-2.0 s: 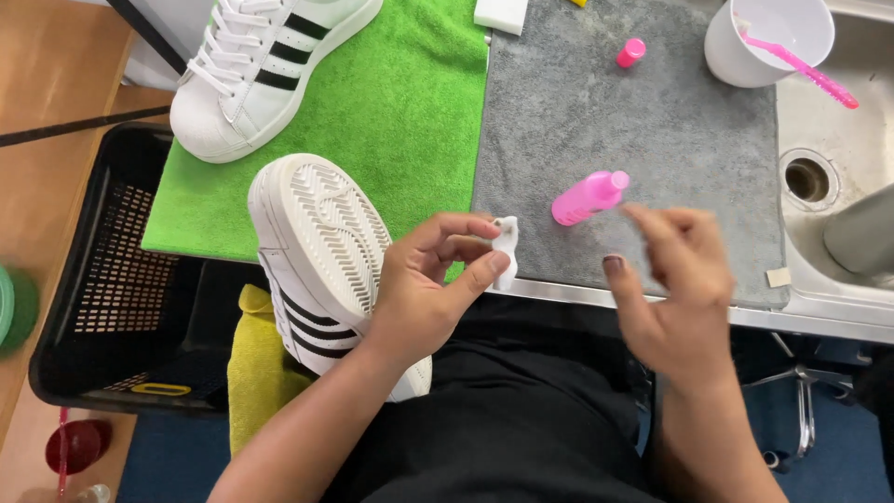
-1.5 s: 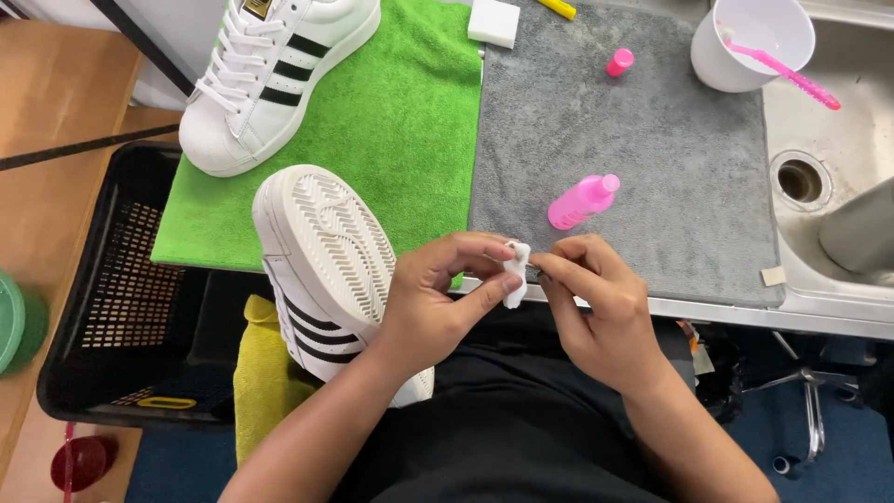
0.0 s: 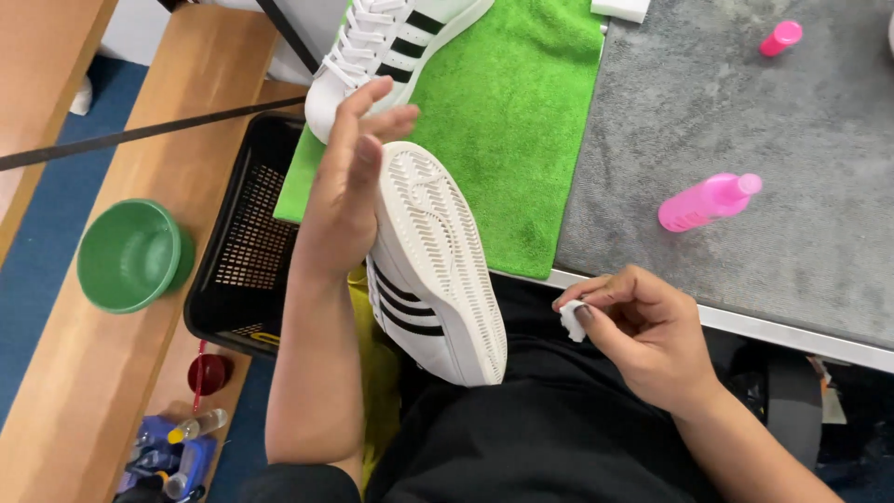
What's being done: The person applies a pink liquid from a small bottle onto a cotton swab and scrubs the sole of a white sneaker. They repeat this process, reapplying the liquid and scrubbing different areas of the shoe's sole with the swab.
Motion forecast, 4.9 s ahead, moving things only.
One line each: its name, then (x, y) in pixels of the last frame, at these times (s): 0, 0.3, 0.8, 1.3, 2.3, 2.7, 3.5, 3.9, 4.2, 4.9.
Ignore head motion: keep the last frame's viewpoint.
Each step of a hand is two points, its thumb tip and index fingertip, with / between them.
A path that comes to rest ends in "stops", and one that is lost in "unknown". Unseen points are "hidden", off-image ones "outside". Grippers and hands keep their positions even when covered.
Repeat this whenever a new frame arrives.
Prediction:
white sneaker with black stripes: (436, 265) (429, 277) (419, 277) (421, 278) (429, 278) (427, 278) (414, 286) stops
small white cotton wad: (573, 320) (546, 284) (457, 257) (420, 247) hidden hidden (494, 248) (471, 254) (455, 258) (429, 261)
left hand: (367, 142)/(393, 85) (374, 189)/(385, 123) (368, 198)/(385, 133) (378, 199)/(396, 140) (409, 196)/(410, 158) (408, 198)/(409, 152) (354, 221)/(375, 165) (351, 220)/(373, 164) (353, 219)/(374, 166) (359, 213)/(379, 165)
right hand: (580, 310)/(593, 319) (539, 284)/(524, 277) (447, 260)/(443, 241) (430, 255)/(424, 245) (457, 236)/(456, 262) (437, 249)/(438, 248) (488, 249)/(482, 225) (431, 288)/(447, 259) (431, 283)/(418, 255) (445, 270)/(434, 259)

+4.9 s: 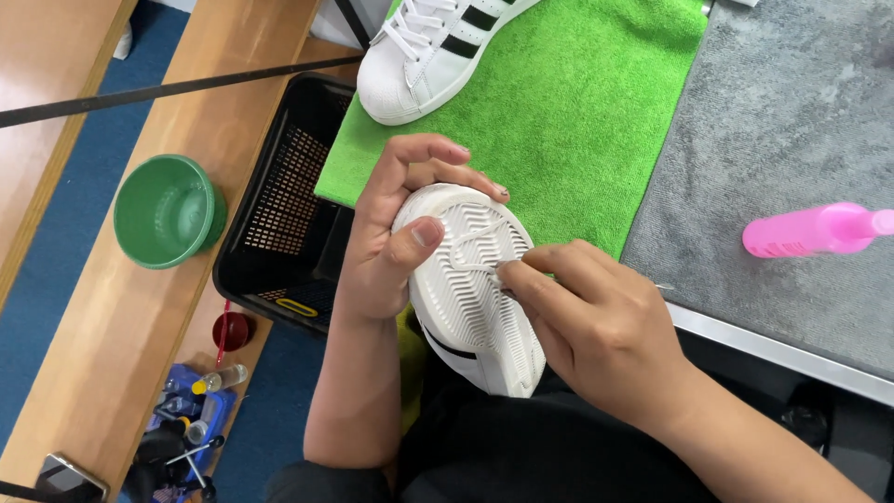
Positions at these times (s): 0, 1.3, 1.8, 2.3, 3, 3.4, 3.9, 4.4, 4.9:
white sneaker with black stripes: (471, 286) (480, 299) (479, 295) (486, 301) (481, 304) (480, 302) (489, 304) stops
small white cotton wad: (500, 275) (503, 281) hidden hidden hidden (491, 306) (551, 290) (513, 279) (509, 277)
left hand: (442, 225)/(459, 164) (476, 232)/(476, 175) (483, 219)/(485, 175) (499, 228)/(496, 180) (489, 221)/(487, 171) (484, 217)/(487, 175) (469, 234)/(474, 179) (452, 227)/(455, 172) (477, 235)/(477, 187)
right hand: (519, 289)/(506, 273) (535, 274)/(517, 279) (547, 260)/(533, 286) (516, 288)/(509, 288) (536, 276)/(534, 303) (499, 309)/(490, 312) (558, 276)/(553, 273) (520, 282)/(523, 283) (530, 287)/(532, 303)

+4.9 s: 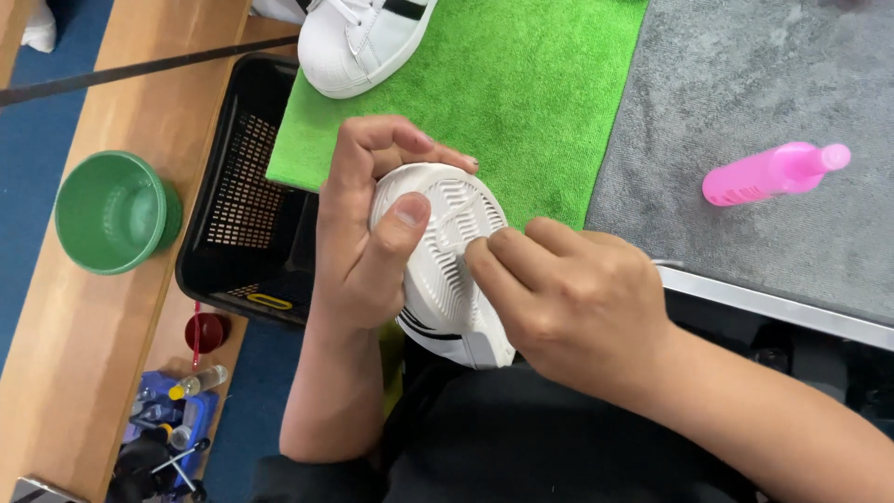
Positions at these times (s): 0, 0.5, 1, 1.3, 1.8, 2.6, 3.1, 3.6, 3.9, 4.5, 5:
small white cotton wad: (469, 245) (466, 243) (470, 263) (458, 265) (456, 274) (453, 288) (487, 245) (475, 250) (467, 254) (451, 287) (477, 240)
left hand: (423, 199)/(423, 150) (429, 195)/(427, 152) (432, 199)/(430, 151) (431, 195)/(431, 151) (421, 188)/(425, 147) (426, 191)/(431, 149) (420, 183)/(420, 135) (422, 187)/(425, 142) (426, 188)/(429, 144) (420, 185)/(425, 142) (415, 178)/(411, 135)
right hand: (491, 254)/(495, 270) (506, 236)/(497, 258) (485, 264)/(489, 268) (477, 268)/(474, 272) (485, 265)/(482, 273) (459, 286)/(468, 299) (497, 245)/(499, 240) (504, 240)/(496, 266) (479, 253)/(483, 260) (459, 283)/(459, 286) (490, 243)/(493, 245)

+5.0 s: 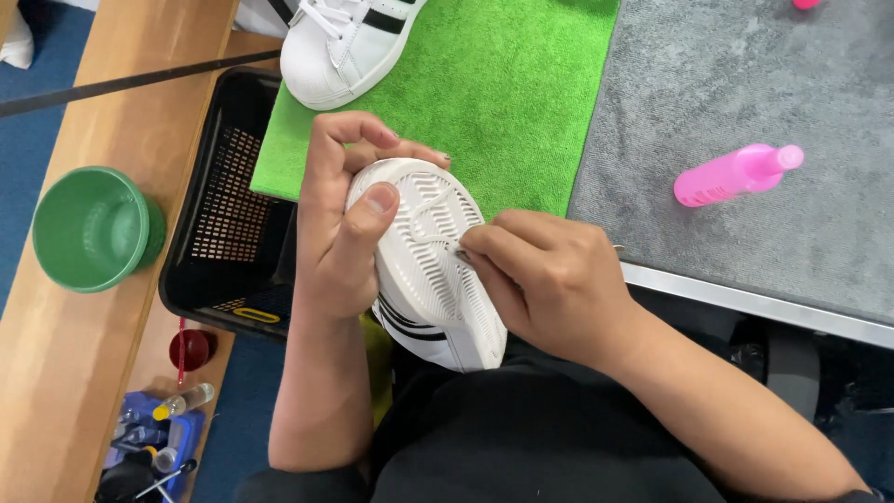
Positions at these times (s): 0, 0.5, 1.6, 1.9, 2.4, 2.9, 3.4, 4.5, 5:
white sneaker with black stripes: (433, 263) (430, 266) (425, 267) (421, 269) (416, 268) (433, 265) (433, 262) (392, 274) (382, 277)
left hand: (391, 188)/(387, 147) (405, 188)/(404, 156) (401, 185)/(405, 149) (401, 183)/(408, 147) (398, 184)/(407, 149) (389, 193)/(381, 145) (401, 189)/(400, 149) (307, 225)/(320, 173) (309, 226)/(325, 171)
right hand: (468, 248)/(471, 250) (487, 240)/(470, 249) (461, 259)/(472, 268) (456, 282)/(471, 294) (464, 286)/(469, 301) (478, 242)/(481, 244) (475, 243)/(480, 266) (459, 288)/(433, 270) (412, 295)/(410, 270)

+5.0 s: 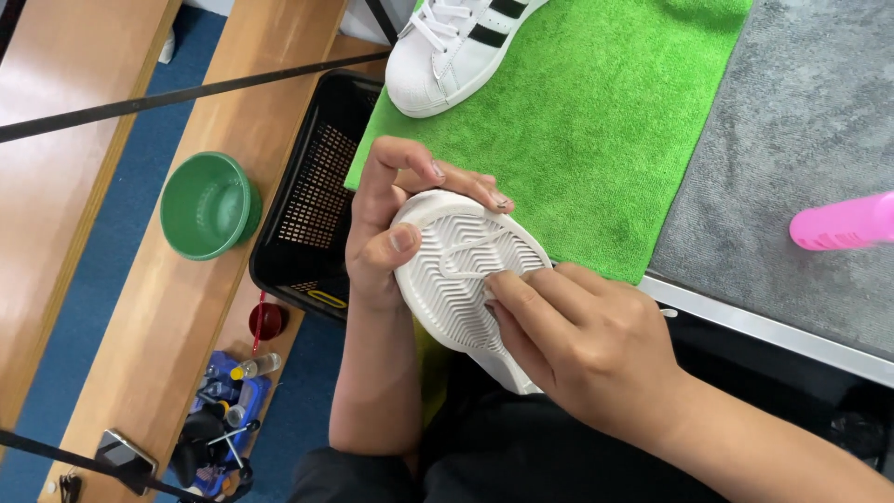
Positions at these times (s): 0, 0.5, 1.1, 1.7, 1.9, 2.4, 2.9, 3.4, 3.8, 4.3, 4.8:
white sneaker with black stripes: (475, 286) (483, 290) (482, 291) (491, 296) (496, 295) (485, 294) (454, 297) (446, 304) (443, 309) (462, 296) (462, 294)
small white cotton wad: hidden (494, 292) (508, 288) (518, 290) (513, 289) (493, 286) (602, 287) (598, 308) (561, 309) (474, 292) (572, 277)
left hand: (416, 232)/(432, 180) (453, 230)/(468, 184) (474, 231)/(488, 191) (473, 246)/(481, 190) (489, 233)/(498, 191) (477, 230)/(487, 186) (387, 220)/(409, 177) (379, 240)/(410, 194) (376, 249)/(424, 207) (434, 212)/(456, 176) (453, 196)/(471, 172)
right hand: (495, 306)/(495, 281) (523, 308)/(517, 298) (537, 291)/(528, 306) (538, 304)/(541, 307) (544, 295)/(541, 310) (525, 294)/(525, 310) (612, 283)/(604, 269) (573, 299)/(579, 292) (562, 316)/(549, 282) (494, 298)/(488, 295) (521, 298)/(515, 313)

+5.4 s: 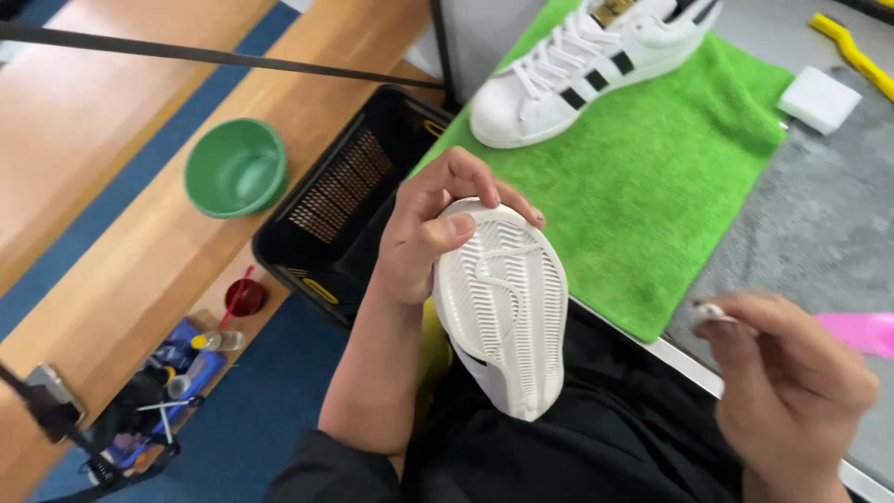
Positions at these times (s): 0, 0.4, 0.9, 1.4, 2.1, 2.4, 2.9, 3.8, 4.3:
white sneaker with black stripes: (503, 305) (424, 374) (456, 381) (493, 345) (482, 352) (486, 345) (481, 337) (495, 344) (477, 329)
small white cotton wad: (710, 316) (715, 344) (673, 359) (560, 342) (484, 317) (491, 303) (498, 303) (496, 312) hidden
left hand: (473, 223)/(490, 207) (310, 260)/(345, 227) (368, 254)/(417, 226) (439, 189)/(497, 190) (449, 231)/(510, 219) (457, 219)/(517, 214) (459, 221)/(512, 210) (463, 224)/(519, 210) (453, 203)/(507, 195)
right hand: (723, 312)/(718, 308) (720, 340)/(716, 334) (678, 358)/(678, 347) (573, 349)/(570, 342) (502, 319)/(503, 328) (510, 311)/(505, 315) (531, 305)/(519, 320) (536, 311)/(521, 332) (537, 297)/(525, 332)

